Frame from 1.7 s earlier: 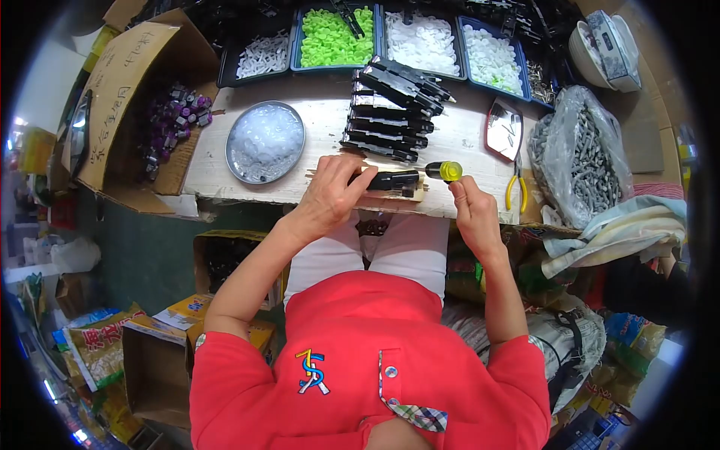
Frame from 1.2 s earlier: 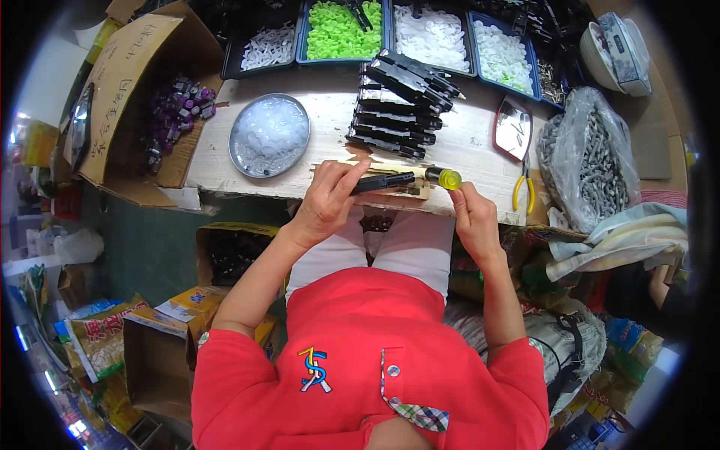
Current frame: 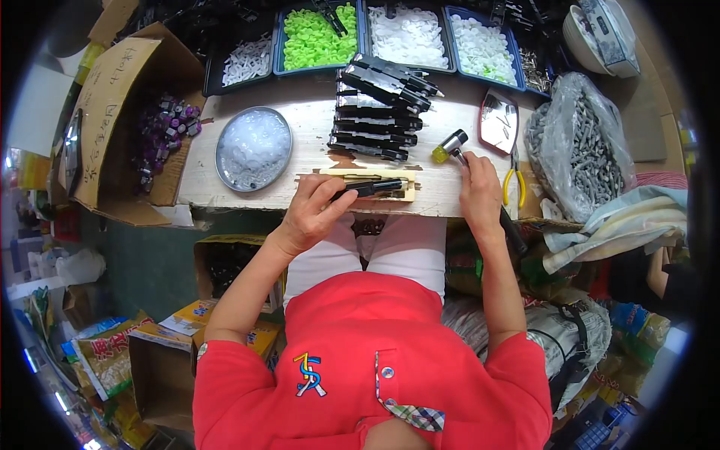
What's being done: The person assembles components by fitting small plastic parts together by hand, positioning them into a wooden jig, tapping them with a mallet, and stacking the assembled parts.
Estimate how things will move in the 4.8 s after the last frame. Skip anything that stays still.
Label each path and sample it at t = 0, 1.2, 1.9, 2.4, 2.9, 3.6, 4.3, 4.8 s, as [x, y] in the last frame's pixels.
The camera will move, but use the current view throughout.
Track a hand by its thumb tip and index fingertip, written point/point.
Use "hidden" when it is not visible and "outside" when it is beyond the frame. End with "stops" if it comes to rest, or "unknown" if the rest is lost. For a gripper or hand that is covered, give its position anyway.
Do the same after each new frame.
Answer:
small mallet with yellow head: [468, 169] [446, 185] [428, 184] [431, 183] [426, 189] [429, 179] [462, 171] [461, 170]
assembled black plastic body: [360, 188] [366, 182] [366, 183] [366, 183] [366, 183] [366, 183] [369, 184] [378, 182]
left hand: [336, 204]/[353, 192] [346, 197]/[369, 183] [394, 219]/[414, 187] [396, 214]/[414, 183] [393, 213]/[414, 185] [391, 211]/[411, 186] [361, 199]/[377, 175] [362, 195]/[383, 173]
right hand: [467, 169]/[467, 156] [446, 190]/[445, 179] [431, 191]/[430, 179] [429, 190]/[432, 185] [423, 191]/[433, 192] [422, 186]/[432, 186] [460, 171]/[465, 169] [444, 168]/[442, 156]

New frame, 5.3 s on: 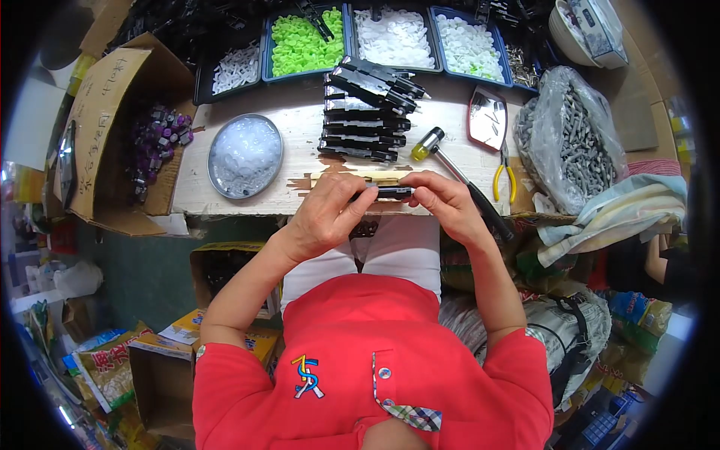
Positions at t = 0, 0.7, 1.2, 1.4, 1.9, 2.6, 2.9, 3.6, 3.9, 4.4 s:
assembled black plastic body: [374, 192] [366, 119] [379, 89] [380, 84] [373, 90] stops
black plastic shell: [318, 22] [318, 22] [318, 22] [318, 22] [318, 22] [319, 16] [315, 18] [363, 182] [355, 184] [356, 185]
purple and silver part: hidden hidden hidden hidden hidden hidden hidden [181, 149] [185, 176] [183, 182]
purple and silver part: hidden hidden hidden hidden hidden hidden hidden [189, 138] [193, 152] [196, 149]
left hand: [353, 206]/[375, 190] [351, 146]/[374, 122] [363, 111]/[381, 92] [368, 117]/[376, 73] [365, 116]/[363, 76] [266, 123]/[252, 98] [184, 167]/[176, 160] [193, 155]/[190, 154] [194, 174]/[187, 167] [188, 183]/[179, 175]
right hand: [416, 191]/[403, 182] [427, 143]/[431, 124] [420, 102]/[423, 75] [433, 93]/[435, 70] [402, 43]/[398, 32] [308, 11]/[312, 9] [320, 29]/[323, 27] [358, 201]/[333, 179] [353, 203]/[323, 179] [348, 204]/[325, 179]

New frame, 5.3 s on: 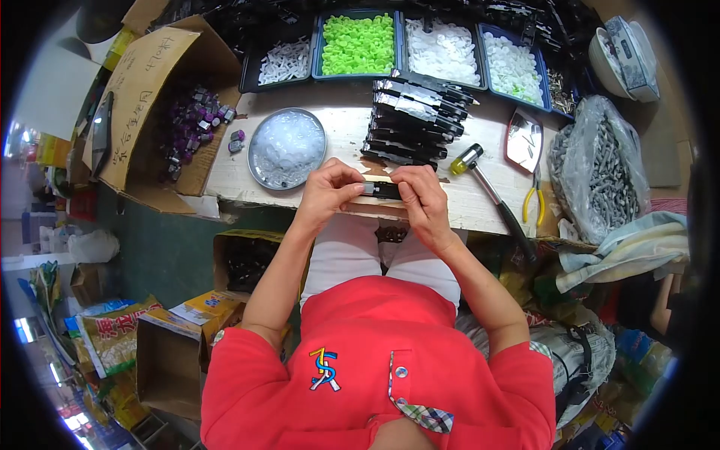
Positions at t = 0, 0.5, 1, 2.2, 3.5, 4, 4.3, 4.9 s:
small green plastic part: hidden hidden hidden [377, 126] [402, 194] [386, 185] [388, 183] [382, 190]
left hand: [364, 190]/[363, 183] [362, 187]/[361, 179] [376, 59]/[370, 47] [376, 129]/[379, 118] [401, 201]/[402, 182] [384, 194]/[386, 176] [388, 190]/[390, 173] [369, 184]/[373, 174]
right hand: [401, 184]/[397, 180] [450, 181]/[447, 175] [531, 135]/[528, 131] [509, 152]/[504, 149] [410, 191]/[412, 187] [400, 189]/[402, 183] [394, 184]/[396, 178] [390, 189]/[388, 185]

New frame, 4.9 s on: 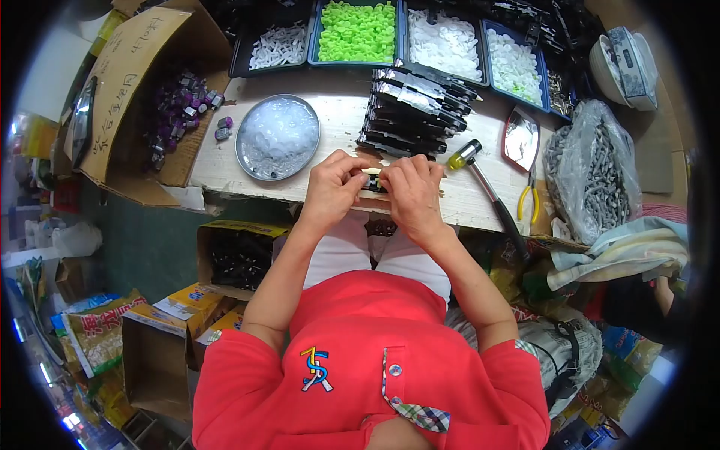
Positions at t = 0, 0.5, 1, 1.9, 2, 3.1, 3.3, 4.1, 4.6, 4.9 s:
small white plastic part: hidden hidden hidden hidden hidden hidden [448, 21] [421, 198] [413, 199] [405, 185]
left hand: [366, 177]/[370, 167] [374, 184]/[372, 172] [374, 182]/[367, 175] [374, 183]/[371, 170] [373, 182]/[370, 169] [437, 47]/[437, 42] [448, 31]/[447, 27] [410, 201]/[420, 189] [404, 197]/[414, 188] [390, 184]/[403, 177]
right hand: [388, 182]/[387, 179] [405, 184]/[404, 179] [396, 188]/[398, 184] [413, 190]/[417, 184] [442, 182]/[447, 177] [529, 152]/[529, 147] [530, 150]/[527, 146] [437, 186]/[436, 181] [415, 195]/[416, 187] [416, 194]/[418, 185]

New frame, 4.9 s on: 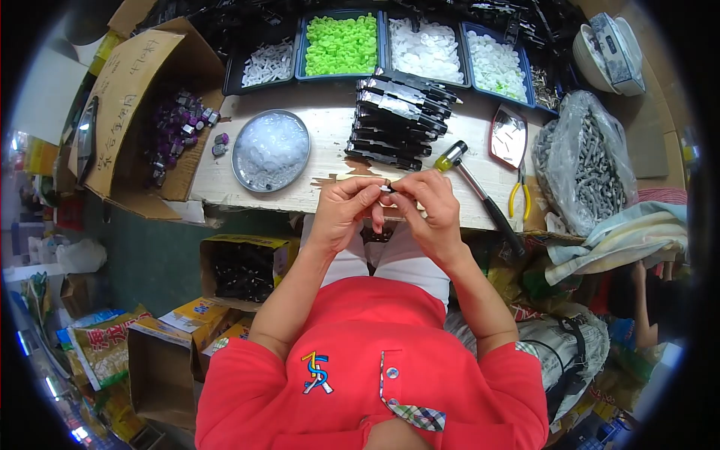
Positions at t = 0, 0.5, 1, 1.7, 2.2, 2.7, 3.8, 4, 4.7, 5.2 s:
tiny metal spring: hidden hidden hidden hidden hidden hidden [432, 187] [417, 188] [408, 190] [406, 192]
left hand: [375, 189]/[387, 181] [363, 197]/[364, 178] [367, 199]/[370, 181] [371, 135]/[374, 114] [489, 79]/[492, 78] [488, 80]/[492, 81] [405, 198]/[409, 191] [400, 204]/[399, 193] [399, 214]/[395, 202] [402, 214]/[397, 205]
right hand: [400, 196]/[400, 187] [389, 194]/[388, 189] [385, 197]/[383, 189] [518, 152]/[520, 148] [510, 141]/[510, 136] [511, 142]/[508, 138] [441, 176]/[437, 173] [423, 178]/[418, 172] [414, 177]/[411, 170] [414, 179]/[410, 172]

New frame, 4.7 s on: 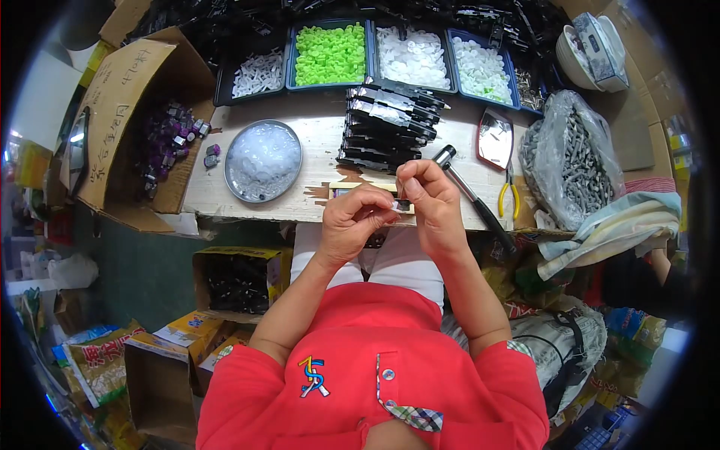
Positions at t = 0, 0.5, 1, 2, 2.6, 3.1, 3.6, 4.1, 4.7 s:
small white plastic part: [398, 207] [399, 208] [396, 206] [394, 209] [389, 205] [383, 199] [377, 197] stops
left hand: [393, 218]/[389, 207] [397, 218]/[392, 210] [392, 216]/[390, 210] [389, 216]/[388, 208] [380, 212]/[382, 204] [361, 204]/[360, 195] [365, 204]/[364, 200] [370, 204]/[367, 193] [371, 203]/[371, 192]
right hand: [407, 182]/[404, 175] [407, 184]/[403, 177] [405, 187]/[403, 179] [400, 195]/[397, 188] [399, 215]/[401, 208] [392, 205]/[394, 200] [378, 201]/[383, 200] [420, 193]/[423, 190] [536, 173]/[537, 168]

